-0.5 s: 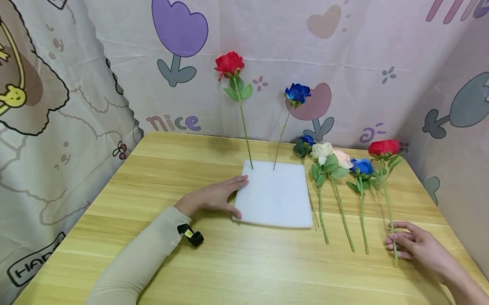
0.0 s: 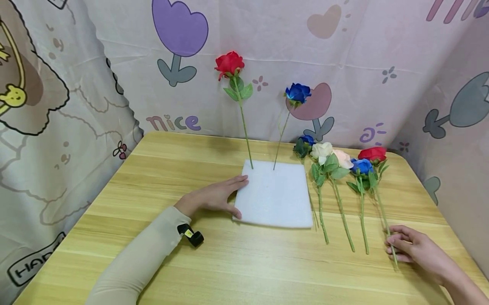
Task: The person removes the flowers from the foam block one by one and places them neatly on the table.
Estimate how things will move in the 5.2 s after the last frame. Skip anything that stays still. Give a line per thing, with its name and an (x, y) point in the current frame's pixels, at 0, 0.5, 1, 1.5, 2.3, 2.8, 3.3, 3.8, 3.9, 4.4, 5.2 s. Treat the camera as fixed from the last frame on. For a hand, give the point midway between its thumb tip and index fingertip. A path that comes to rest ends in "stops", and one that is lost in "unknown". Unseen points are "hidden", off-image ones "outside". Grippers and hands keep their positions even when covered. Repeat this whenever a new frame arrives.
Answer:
right hand: (389, 237) (384, 235) (382, 233) (385, 225) (356, 203) (331, 191) (312, 181) (299, 169) (296, 167) (285, 159) (274, 156)

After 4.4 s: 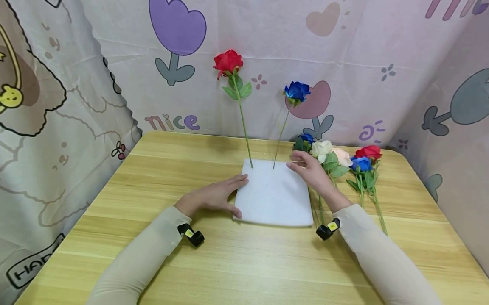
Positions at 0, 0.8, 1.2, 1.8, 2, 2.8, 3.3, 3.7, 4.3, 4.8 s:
blue artificial rose: (287, 118) (287, 118) (286, 118) (284, 119) (285, 117) (291, 113) (295, 113) (302, 118) (314, 125) (328, 128)
right hand: (285, 158) (274, 155) (272, 155) (269, 157) (270, 156) (275, 152) (281, 154) (291, 158) (304, 164) (316, 169)

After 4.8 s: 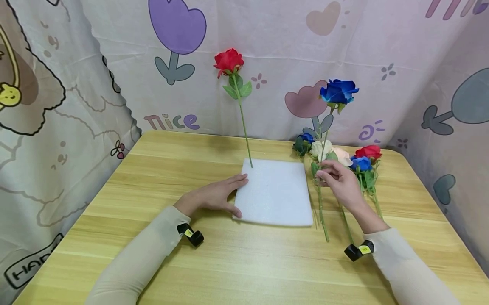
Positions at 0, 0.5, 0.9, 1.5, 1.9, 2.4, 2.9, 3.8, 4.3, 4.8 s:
blue artificial rose: (328, 128) (345, 133) (368, 144) (390, 156) (397, 167) (397, 182) (391, 197) stops
right hand: (315, 169) (337, 176) (361, 184) (385, 195) (396, 205) (397, 216) (397, 226) (400, 221) (401, 217) (387, 203)

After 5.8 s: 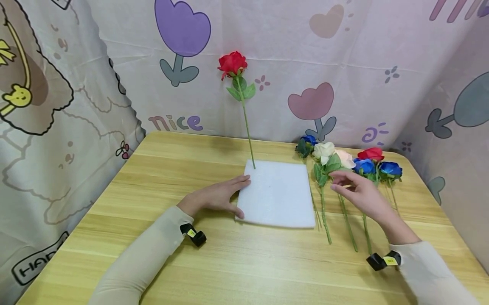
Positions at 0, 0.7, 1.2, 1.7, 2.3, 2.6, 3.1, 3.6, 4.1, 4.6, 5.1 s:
red artificial rose: (243, 102) (243, 102) (243, 102) (243, 102) (243, 102) (243, 102) (243, 102) (253, 101) (264, 102) (274, 101) (278, 99)
right hand: (328, 182) (299, 171) (281, 162) (267, 158) (256, 155) (251, 155) (248, 154) (247, 154) (250, 154) (253, 151) (256, 149)

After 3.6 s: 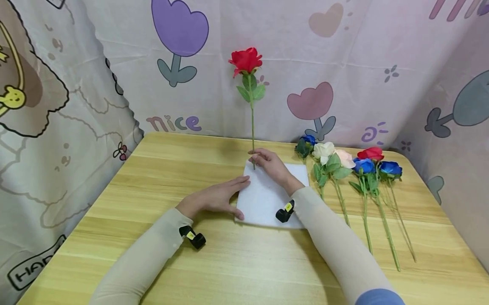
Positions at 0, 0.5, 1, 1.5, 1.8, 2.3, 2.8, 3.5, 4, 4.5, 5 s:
red artificial rose: (252, 101) (263, 102) (273, 101) (278, 99) (278, 97) (278, 94) (267, 102) (272, 109) (290, 112) (310, 114) (330, 123)
right hand: (247, 154) (249, 154) (252, 152) (255, 150) (256, 149) (259, 148) (262, 155) (275, 165) (293, 169) (311, 175) (332, 177)

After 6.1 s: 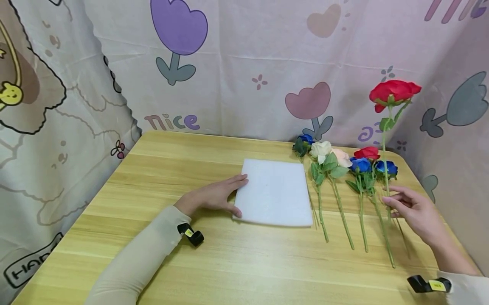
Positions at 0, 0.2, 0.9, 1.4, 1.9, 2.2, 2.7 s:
red artificial rose: (384, 146) (393, 154) (410, 177) (410, 190) (405, 198) stops
right hand: (383, 195) (394, 200) (419, 217) (425, 227) (423, 234) (421, 233) (418, 232)

